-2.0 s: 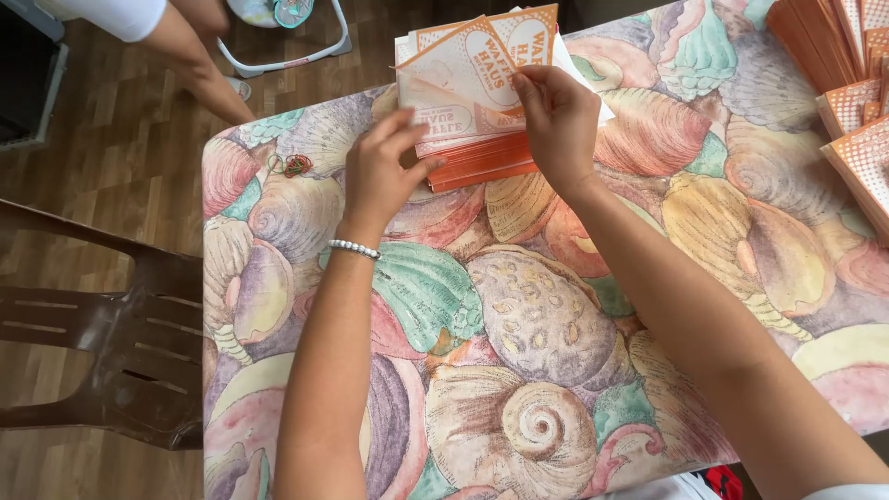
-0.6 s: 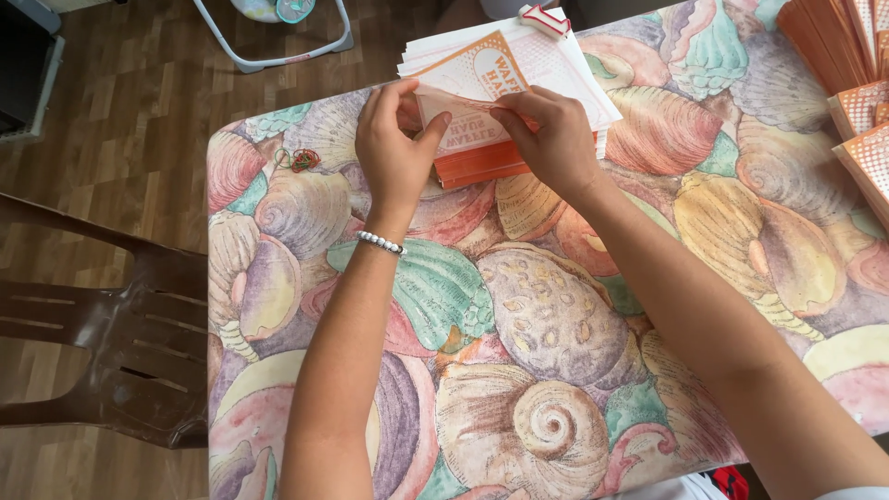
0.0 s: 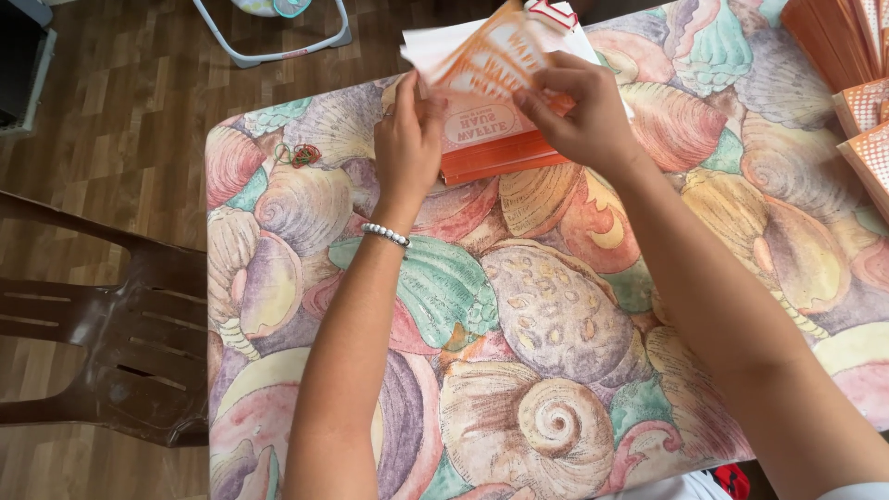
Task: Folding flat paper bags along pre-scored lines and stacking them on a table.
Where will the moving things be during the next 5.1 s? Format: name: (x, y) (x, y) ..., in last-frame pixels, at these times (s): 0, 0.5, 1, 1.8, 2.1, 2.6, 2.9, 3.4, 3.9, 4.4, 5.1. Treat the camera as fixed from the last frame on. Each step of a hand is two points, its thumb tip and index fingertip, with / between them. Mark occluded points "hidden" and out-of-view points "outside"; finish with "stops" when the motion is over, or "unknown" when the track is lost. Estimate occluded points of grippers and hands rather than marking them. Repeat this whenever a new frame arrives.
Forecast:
bunch of Waffle Haus printed paper sheets: (486, 67) (514, 110) (469, 100) (470, 121) (570, 152) (677, 154) (693, 150) (700, 156) (672, 173) (659, 155) (646, 167)
red binder clip: (550, 14) (555, 11) outside (548, 27) stops
left hand: (437, 94)/(423, 73) (431, 111)/(422, 87) (386, 95)/(377, 84) (414, 95)/(404, 83) (551, 113)/(546, 99) (597, 126)/(575, 113) (545, 137)/(545, 150) (583, 146)/(559, 133) (539, 148)/(538, 141) (579, 163)/(574, 137) (542, 161)/(551, 152)
right hand: (518, 93)/(526, 100) (552, 24)/outside outside (630, 85)/(604, 13) (631, 184)/(724, 88) (713, 177)/(745, 133) (742, 150)/(761, 133) (742, 156)/(764, 139) (738, 155)/(770, 136) (729, 162)/(760, 134) (700, 184)/(777, 102)

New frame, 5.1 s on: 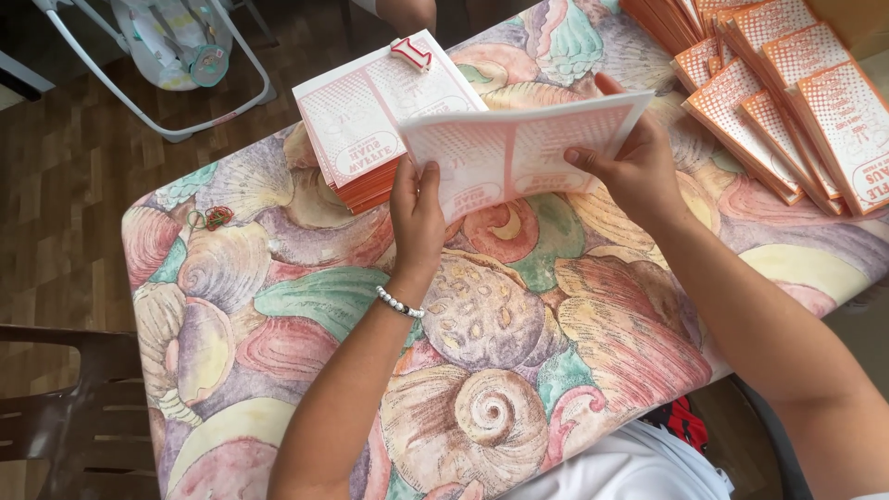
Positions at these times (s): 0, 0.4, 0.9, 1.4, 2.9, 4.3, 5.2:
bunch of Waffle Haus printed paper sheets: (511, 156) (509, 149) (510, 153) (512, 150) (519, 136) (609, 216) (574, 295)
left hand: (426, 170)/(434, 160) (426, 165)/(428, 189) (422, 165)/(428, 183) (430, 165)/(430, 184) (446, 175)/(456, 186) (521, 225)/(539, 224) (483, 233)/(489, 231)
right hand: (554, 160)/(592, 78) (568, 154)/(588, 124) (565, 154)/(582, 123) (567, 153)/(604, 80) (576, 150)/(580, 123) (600, 109)/(625, 125) (546, 228)/(546, 225)

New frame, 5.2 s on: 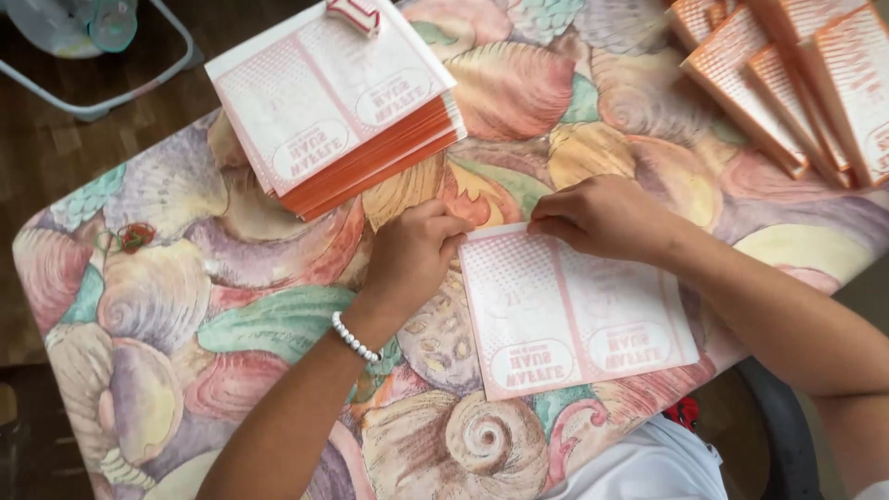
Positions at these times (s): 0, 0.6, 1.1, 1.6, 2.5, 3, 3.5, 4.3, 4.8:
bunch of Waffle Haus printed paper sheets: (572, 303) (552, 242) (530, 193) (518, 198) (517, 182) (517, 175) (509, 179) (555, 320) (552, 322)
left hand: (463, 237)/(471, 234) (456, 206)/(471, 207) (415, 207)/(423, 201) (401, 205)/(416, 209) (412, 210)/(420, 191) (419, 213)/(429, 195) (425, 215)/(434, 188) (437, 265)/(430, 243) (442, 271)/(447, 265)
right hand: (536, 227)/(535, 221) (593, 183)/(629, 118) (613, 173)/(623, 145) (599, 190)/(611, 164) (582, 205)/(595, 172) (583, 207)/(589, 173) (493, 207)/(511, 117) (492, 251)/(500, 247) (494, 254)/(503, 253)

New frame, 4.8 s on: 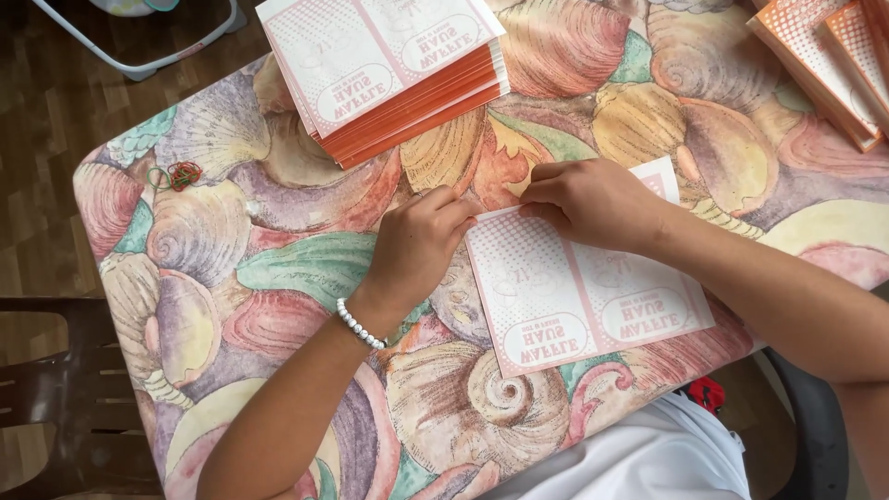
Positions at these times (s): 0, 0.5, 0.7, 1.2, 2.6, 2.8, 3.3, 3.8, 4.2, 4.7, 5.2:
left hand: (474, 219)/(479, 215) (470, 220)/(476, 217) (465, 221)/(475, 219) (478, 227)/(486, 225) (479, 229)/(499, 207) (486, 252)/(500, 218) (489, 255)/(510, 213) (490, 259)/(510, 217) (507, 250)/(536, 205) (523, 252)/(532, 211) (527, 243)/(562, 201)
right hand: (527, 208)/(536, 208) (532, 207)/(532, 198) (540, 200)/(537, 202) (542, 213)/(549, 217) (548, 222)/(535, 220) (550, 219)/(556, 222) (561, 213)/(570, 215) (582, 210)/(588, 215) (585, 212)/(582, 213) (610, 206)/(616, 207) (618, 201)/(616, 203)

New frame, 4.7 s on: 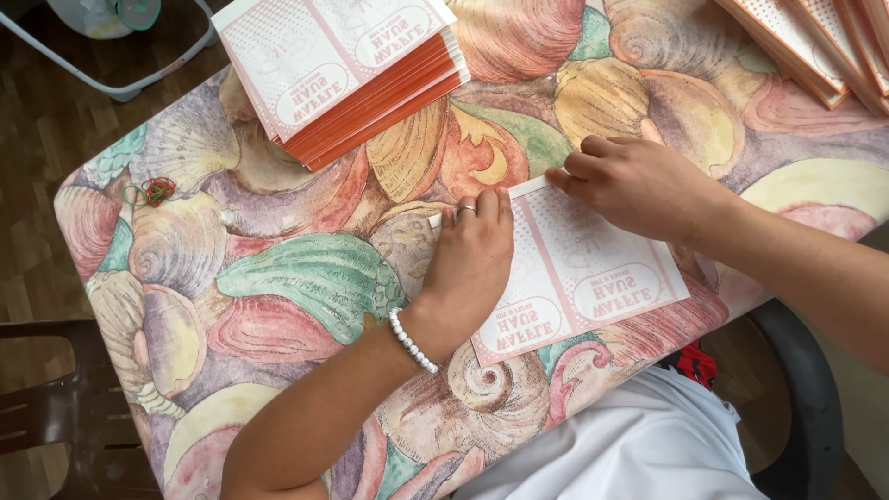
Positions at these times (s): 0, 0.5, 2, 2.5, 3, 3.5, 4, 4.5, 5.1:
bunch of Waffle Haus printed paper sheets: (553, 257) (554, 256) (547, 258) (553, 256) (549, 135) (501, 150) (525, 287) (509, 288) (513, 290)
left hand: (492, 236)/(498, 194) (496, 228)/(527, 182) (465, 239)/(480, 201) (549, 217)/(529, 182) (449, 181)/(456, 165) (440, 184)/(449, 179) (369, 270)/(378, 241) (427, 286)/(400, 242) (426, 285)/(399, 234)
right hand: (574, 183)/(580, 183) (582, 177)/(581, 179) (593, 185)/(598, 185) (611, 165)/(599, 166) outside (354, 151)/(353, 99) (400, 192)/(398, 193) (411, 218)/(411, 211) (420, 229)/(419, 228)

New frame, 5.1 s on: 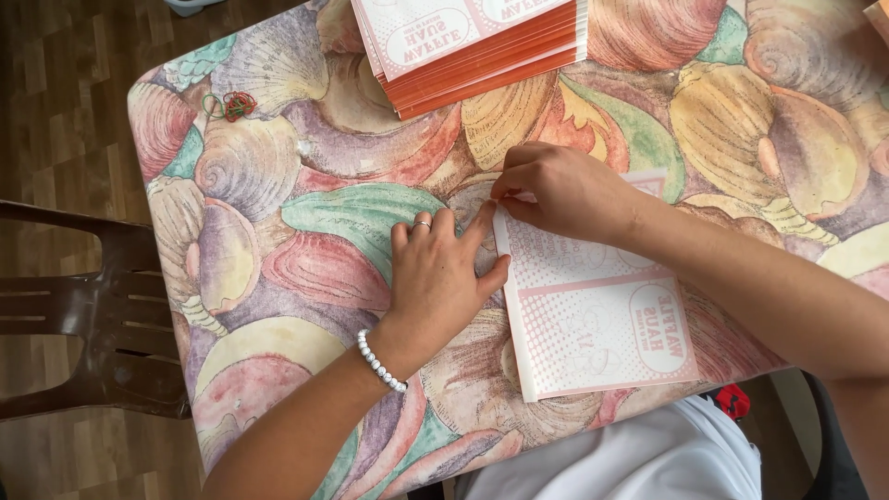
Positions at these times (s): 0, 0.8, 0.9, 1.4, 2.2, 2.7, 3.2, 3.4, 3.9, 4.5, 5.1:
left hand: (504, 262)/(488, 205) (505, 262)/(493, 207) (505, 263)/(493, 207) (507, 264)/(493, 208) (515, 251)/(534, 196) (521, 246)/(536, 195) (527, 243)/(549, 196) (524, 238)/(552, 193) (524, 236)/(553, 193) (508, 229)/(523, 207) (537, 218)/(518, 190)
right hand: (508, 204)/(507, 203) (537, 215)/(539, 221) (537, 214)/(539, 219) (539, 215)/(540, 215) (630, 190)/(621, 197) (625, 208)/(618, 202) (640, 208)/(592, 193) (638, 208)/(592, 189) (668, 201)/(653, 189) (667, 202)/(660, 200) (651, 197)/(642, 205)

